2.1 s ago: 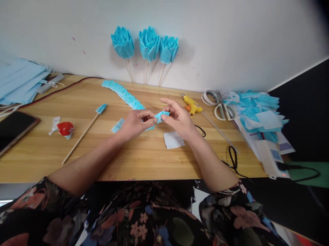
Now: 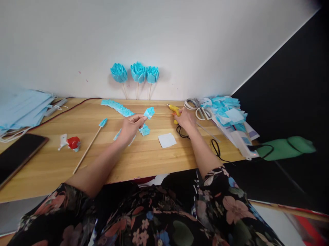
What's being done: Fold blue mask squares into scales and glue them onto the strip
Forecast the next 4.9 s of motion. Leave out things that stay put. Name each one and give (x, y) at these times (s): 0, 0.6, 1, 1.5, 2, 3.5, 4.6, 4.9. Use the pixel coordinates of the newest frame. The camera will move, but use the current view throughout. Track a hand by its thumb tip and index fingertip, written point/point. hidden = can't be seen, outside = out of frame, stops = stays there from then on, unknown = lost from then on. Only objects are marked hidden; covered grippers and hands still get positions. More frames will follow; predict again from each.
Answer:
yellow hot glue gun: (175, 111) (177, 111) (185, 102) (192, 97) (173, 109) (171, 112) stops
right hand: (175, 115)/(180, 112) (173, 115)/(180, 119) (183, 113)/(183, 112) (185, 105)/(183, 103) (175, 115)/(168, 119) (172, 117)/(166, 119) (171, 118)/(167, 124) (170, 119)/(166, 125)

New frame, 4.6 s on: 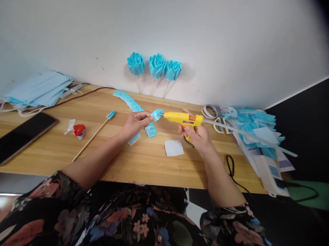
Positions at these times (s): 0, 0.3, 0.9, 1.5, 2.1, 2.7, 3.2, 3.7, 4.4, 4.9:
folded blue mask scale: (157, 115) (157, 115) (156, 114) (157, 115) (157, 115) (157, 114) (157, 113) (155, 109) stops
yellow hot glue gun: (185, 120) (183, 120) (186, 119) (184, 120) (187, 120) (190, 118) (201, 110) (184, 118) (171, 138) (172, 137)
left hand: (154, 119)/(151, 123) (155, 119)/(152, 123) (154, 118)/(149, 123) (155, 118)/(151, 123) (155, 119)/(152, 124) (156, 118)/(152, 123) (156, 118)/(150, 123) (152, 113)/(149, 119) stops
right hand: (184, 126)/(177, 130) (182, 126)/(177, 131) (185, 125)/(179, 130) (183, 127)/(177, 130) (185, 126)/(179, 131) (189, 124)/(181, 127) (202, 113)/(191, 117) (184, 119)/(180, 127) (169, 142)/(171, 152) (170, 142)/(174, 151)

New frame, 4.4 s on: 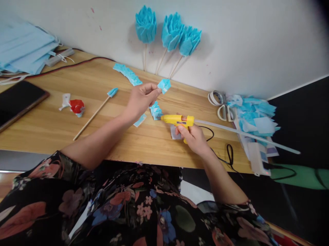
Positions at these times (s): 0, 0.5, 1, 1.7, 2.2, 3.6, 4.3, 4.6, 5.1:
folded blue mask scale: (164, 85) (164, 86) (164, 86) (165, 87) (167, 96) (172, 95) (177, 125) (164, 126) (160, 120)
yellow hot glue gun: (179, 121) (180, 120) (183, 119) (180, 120) (179, 116) (195, 105) stops
left hand: (161, 90)/(157, 97) (160, 91)/(158, 97) (160, 91)/(158, 98) (160, 91)/(158, 97) (161, 100)/(160, 104) (166, 100)/(164, 104) (156, 103)/(164, 97) (155, 103)/(164, 99) (155, 103)/(163, 100)
right hand: (178, 125)/(177, 135) (179, 125)/(180, 135) (181, 125)/(183, 134) (177, 125)/(177, 127) (177, 123)/(178, 123) (195, 92)/(191, 99) (180, 120)/(180, 122) (168, 122)/(166, 124) (165, 119)/(164, 119)

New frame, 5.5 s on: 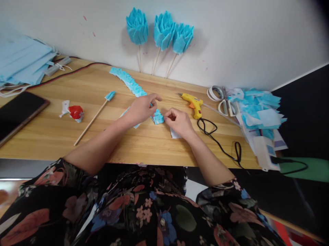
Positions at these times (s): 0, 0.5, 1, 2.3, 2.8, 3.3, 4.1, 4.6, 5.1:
left hand: (154, 107)/(161, 102) (154, 113)/(165, 105) (154, 113)/(167, 104) (152, 97)/(160, 95) unknown
right hand: (165, 118)/(164, 119) (165, 118)/(164, 119) (167, 115)/(165, 116) (167, 118)/(157, 111) (169, 116)/(159, 104) (166, 118)/(156, 106) (170, 116)/(159, 104) (164, 118)/(153, 108) (171, 116)/(160, 105)

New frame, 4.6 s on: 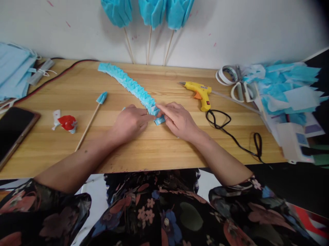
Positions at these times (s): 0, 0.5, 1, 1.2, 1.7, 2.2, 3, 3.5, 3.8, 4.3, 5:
thin translucent white mask layer: hidden hidden hidden hidden hidden hidden hidden hidden hidden (111, 110) (151, 113)
left hand: (144, 119)/(154, 121) (145, 119)/(154, 119) (149, 123)/(154, 126) (150, 123)/(153, 126) (145, 120)/(155, 122) (144, 120)/(152, 122) (139, 108)/(140, 110) (115, 88)/(116, 88) (93, 67)/(95, 76) (91, 64)/(118, 78) (125, 93)/(136, 93)
right hand: (165, 116)/(151, 106) (174, 113)/(159, 103) (172, 118)/(165, 121) (172, 116)/(165, 119) (171, 115)/(161, 113) (168, 114)/(158, 113) (176, 103)/(173, 96) (184, 97)/(181, 97) (184, 97)/(182, 103) (172, 107)/(170, 94) (167, 113)/(158, 110)

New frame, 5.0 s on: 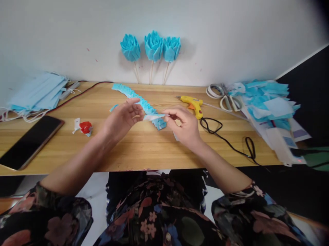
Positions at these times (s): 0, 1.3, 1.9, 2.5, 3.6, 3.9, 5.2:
white and blue mask square: (176, 137) (175, 117) (162, 117) (162, 121) (167, 105) (155, 112) (153, 110)
left hand: (135, 103)/(142, 104) (160, 126)/(167, 131) (163, 120)/(163, 117) (162, 123)/(162, 105) (154, 110)/(160, 114) (155, 114)/(159, 109) (153, 113)/(154, 109)
right hand: (166, 117)/(159, 115) (182, 116)/(181, 117) (186, 104)/(182, 97) (177, 101)/(166, 114) (172, 109)/(169, 112) (165, 120)/(158, 110) (165, 117)/(159, 114)

